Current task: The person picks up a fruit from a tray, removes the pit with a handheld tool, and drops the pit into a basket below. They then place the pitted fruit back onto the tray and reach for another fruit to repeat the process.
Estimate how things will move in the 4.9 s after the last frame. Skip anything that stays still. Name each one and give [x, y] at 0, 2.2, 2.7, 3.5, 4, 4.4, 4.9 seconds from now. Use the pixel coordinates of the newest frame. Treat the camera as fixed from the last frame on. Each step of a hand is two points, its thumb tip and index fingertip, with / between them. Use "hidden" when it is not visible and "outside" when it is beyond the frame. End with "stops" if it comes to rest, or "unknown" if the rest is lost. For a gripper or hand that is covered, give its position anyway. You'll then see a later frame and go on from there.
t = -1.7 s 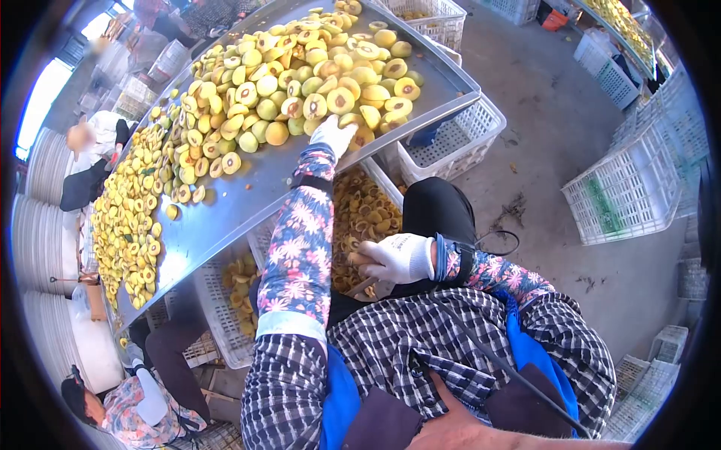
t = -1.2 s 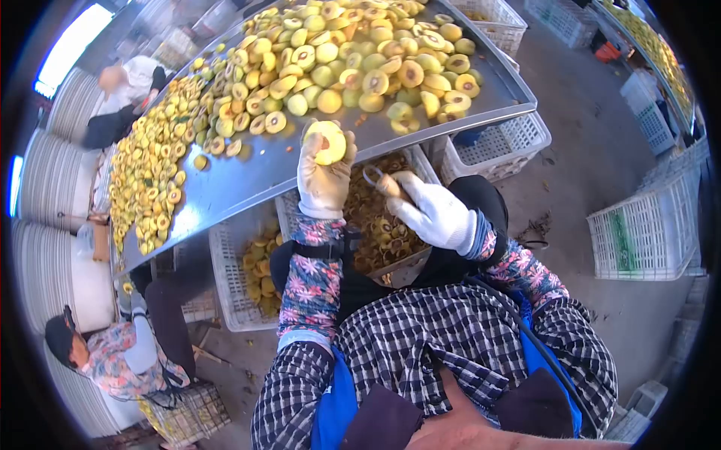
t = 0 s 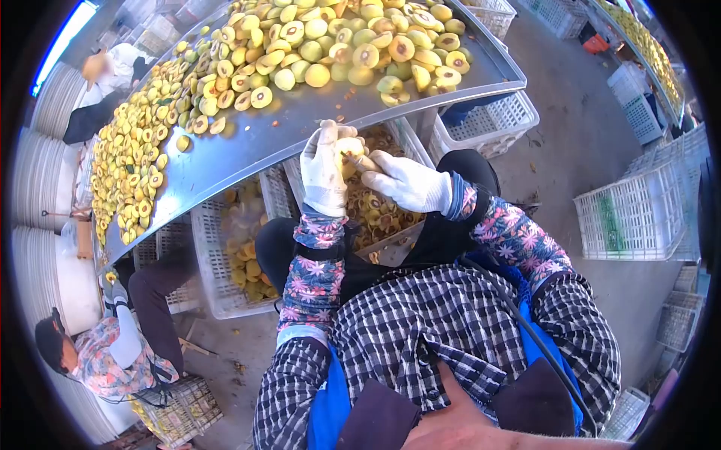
metal pitting tool with wooden handle: [363, 163] [374, 177] [382, 194] [380, 139] [378, 138] [378, 141] [377, 153]
yellow peach half: [348, 153] [248, 178] hidden hidden hidden hidden hidden
yellow peach half: hidden hidden [388, 67] [354, 127] [363, 127] [362, 128] [368, 139]
left hand: [326, 127]/[345, 131] [246, 162]/[235, 157] [397, 82]/[382, 67] [325, 108]/[349, 102] [334, 106]/[352, 103] [329, 110]/[347, 105] [347, 127]/[351, 107]
right hand: [366, 180]/[376, 170] [380, 195]/[385, 177] [385, 221]/[373, 213] [385, 160]/[391, 138] [384, 163]/[393, 137] [380, 167]/[388, 144] [382, 173]/[386, 159]

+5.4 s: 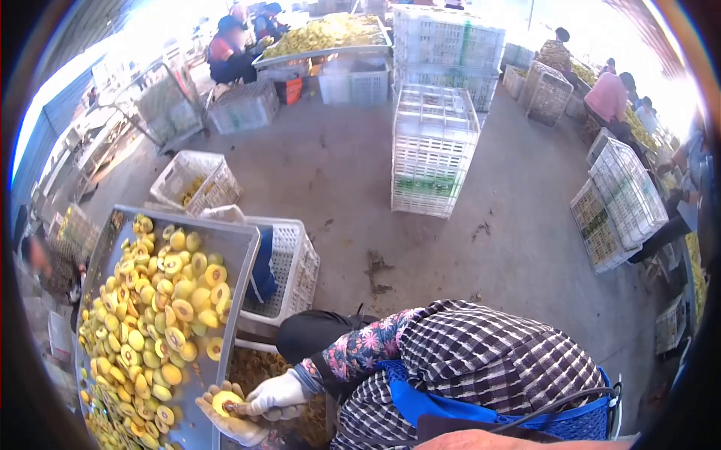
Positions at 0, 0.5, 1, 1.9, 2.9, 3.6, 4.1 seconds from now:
metal pitting tool with wooden handle: [240, 408] [273, 413] [283, 413] [229, 417] [238, 415] [246, 398] [252, 422]
yellow peach half: [228, 404] outside hidden hidden hidden hidden hidden
yellow peach half: [215, 349] [215, 349] [214, 346] [213, 422] [232, 414] [225, 418] [235, 415]
left hand: [219, 408]/[207, 394] [193, 441]/[193, 440] [216, 345]/[205, 353] [189, 430]/[200, 416] [202, 408]/[219, 402] [195, 419]/[208, 407] [206, 410]/[222, 404]
right hand: [246, 412]/[259, 420] [285, 417]/[270, 408] [296, 415]/[279, 408] [247, 421]/[230, 407] [244, 411]/[262, 421] [254, 407]/[261, 402] [260, 426]/[263, 422]

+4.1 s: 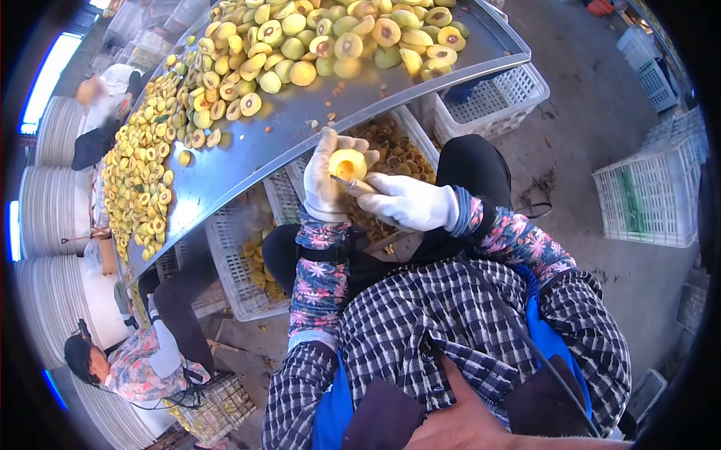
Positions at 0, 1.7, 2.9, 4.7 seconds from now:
metal pitting tool with wooden handle: [354, 187] [408, 179] [357, 156] [388, 194]
yellow peach half: [348, 46] [286, 75] [327, 145] [227, 184]
left hand: [318, 134]/[342, 143] [289, 65]/[292, 58] [303, 135]/[326, 122] [229, 171]/[219, 163]
right hand: [360, 200]/[360, 197] [408, 193]/[398, 181] [364, 173]/[369, 158] [400, 207]/[398, 189]

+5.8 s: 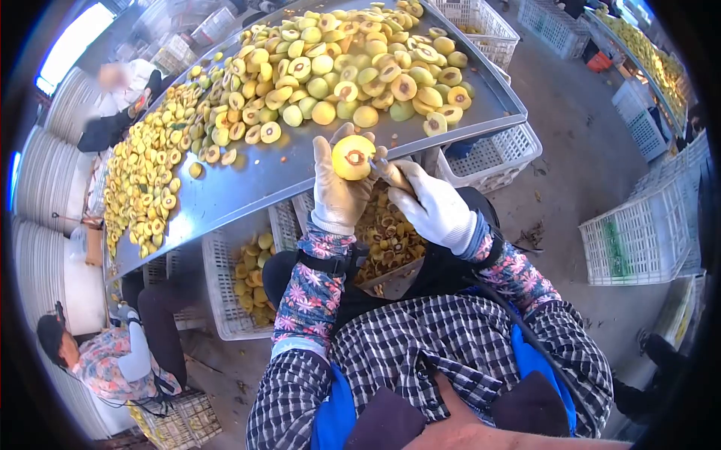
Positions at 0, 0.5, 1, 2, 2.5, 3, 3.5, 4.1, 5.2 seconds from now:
metal pitting tool with wooden handle: [389, 173] [373, 180] [384, 194] [384, 214] [384, 232] [396, 224] [358, 178] [366, 198] [378, 235]
yellow peach half: [353, 157] [355, 172] [365, 183] [262, 197] hidden hidden hidden hidden hidden
yellow peach half: [435, 124] [435, 124] [435, 124] [435, 124] [436, 122] [354, 109] [342, 161] [354, 183] [240, 228]
left hand: [317, 140]/[353, 130] [321, 160]/[351, 148] [330, 158]/[361, 159] [263, 183]/[254, 175] [434, 128]/[447, 109] [355, 107]/[363, 91] [299, 156]/[333, 142] [328, 157]/[353, 164] [234, 203]/[235, 202]
right hand: [394, 199]/[396, 169] [383, 203]/[384, 181] [389, 212]/[395, 196] [394, 234]/[386, 211] [407, 252]/[380, 228] [406, 238]/[400, 215] [364, 198]/[371, 169] [372, 219]/[377, 200] [388, 251]/[377, 229]

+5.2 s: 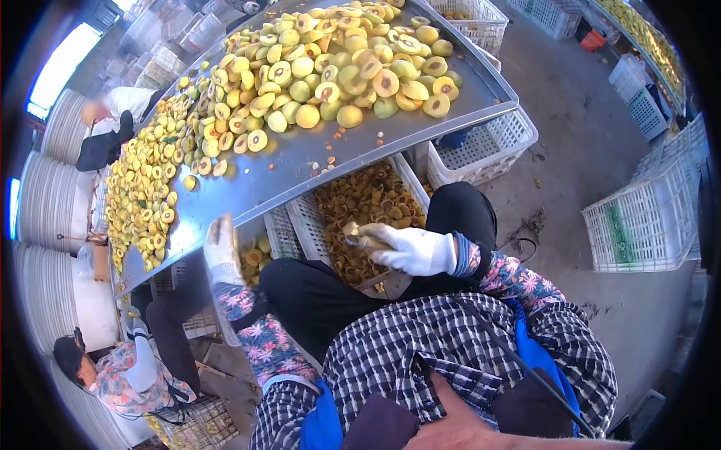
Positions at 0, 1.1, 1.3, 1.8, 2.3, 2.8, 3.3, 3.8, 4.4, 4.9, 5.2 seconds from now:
metal pitting tool with wooden handle: [365, 241] [337, 193] [335, 198] [334, 200] [339, 202] [350, 195] [357, 172] [345, 194] [338, 208] [337, 209] [344, 211]
yellow peach half: [349, 116] [314, 185] [319, 188] [314, 194] [321, 192] [335, 188] [341, 199] [321, 193] [319, 204] [319, 199] [330, 204]
left hand: [224, 217]/[226, 216] [287, 171]/[318, 161] [293, 176]/[319, 166] [286, 189]/[312, 170] [286, 186]/[322, 172] [297, 171]/[333, 157] [329, 193]/[347, 164] [295, 179]/[319, 166] [293, 182]/[314, 181] [297, 188]/[315, 182] [305, 180]/[328, 182]
right hand: [376, 258]/[365, 234] [345, 214]/[345, 185] [344, 219]/[345, 194] [342, 220]/[345, 198] [345, 223]/[351, 203] [355, 215]/[360, 198] [345, 189]/[357, 165] [349, 211]/[355, 191] [342, 227]/[344, 203] [341, 224]/[349, 210] [343, 223]/[351, 220]

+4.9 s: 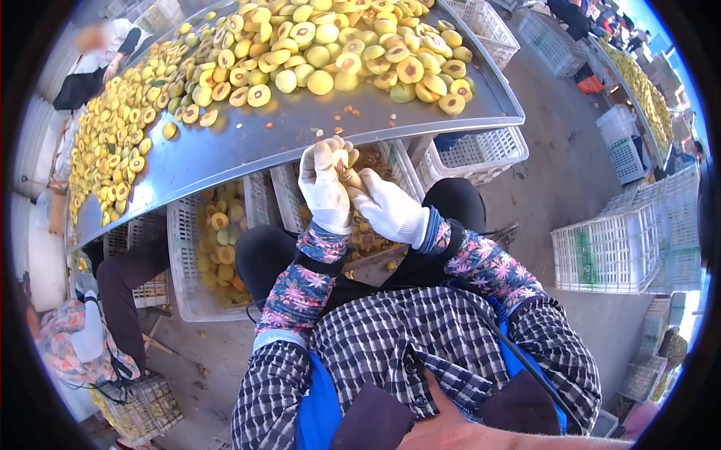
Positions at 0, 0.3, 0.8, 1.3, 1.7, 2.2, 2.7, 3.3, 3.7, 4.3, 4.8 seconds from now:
metal pitting tool with wooden handle: [350, 179] [359, 181] [363, 182] [355, 178] [352, 197] [367, 220] [379, 212] [351, 131] [349, 147] [352, 163] [350, 160]
yellow peach half: [340, 162] [348, 170] [351, 171] [345, 164] [314, 152] hidden hidden hidden hidden hidden hidden
yellow peach half: [320, 82] [320, 82] [320, 82] [320, 82] [320, 82] [320, 82] [326, 93] [330, 126] [334, 133] [338, 145] [342, 148]
left hand: [317, 146]/[334, 145] [327, 139]/[347, 148] [336, 135]/[350, 149] [325, 129]/[342, 143] [285, 123]/[305, 131] [252, 123]/[242, 108] [335, 92]/[317, 74] [300, 107]/[334, 107] [305, 115]/[332, 115] [302, 115]/[332, 122] [312, 116]/[337, 126]
right hand: [353, 195]/[362, 182] [360, 193]/[361, 194] [372, 180]/[372, 213] [366, 180]/[360, 208] [360, 220]/[358, 211] [381, 234]/[370, 213] [392, 228]/[376, 204] [354, 151]/[362, 124] [353, 167]/[362, 142] [352, 175]/[358, 158] [361, 162]/[351, 189]

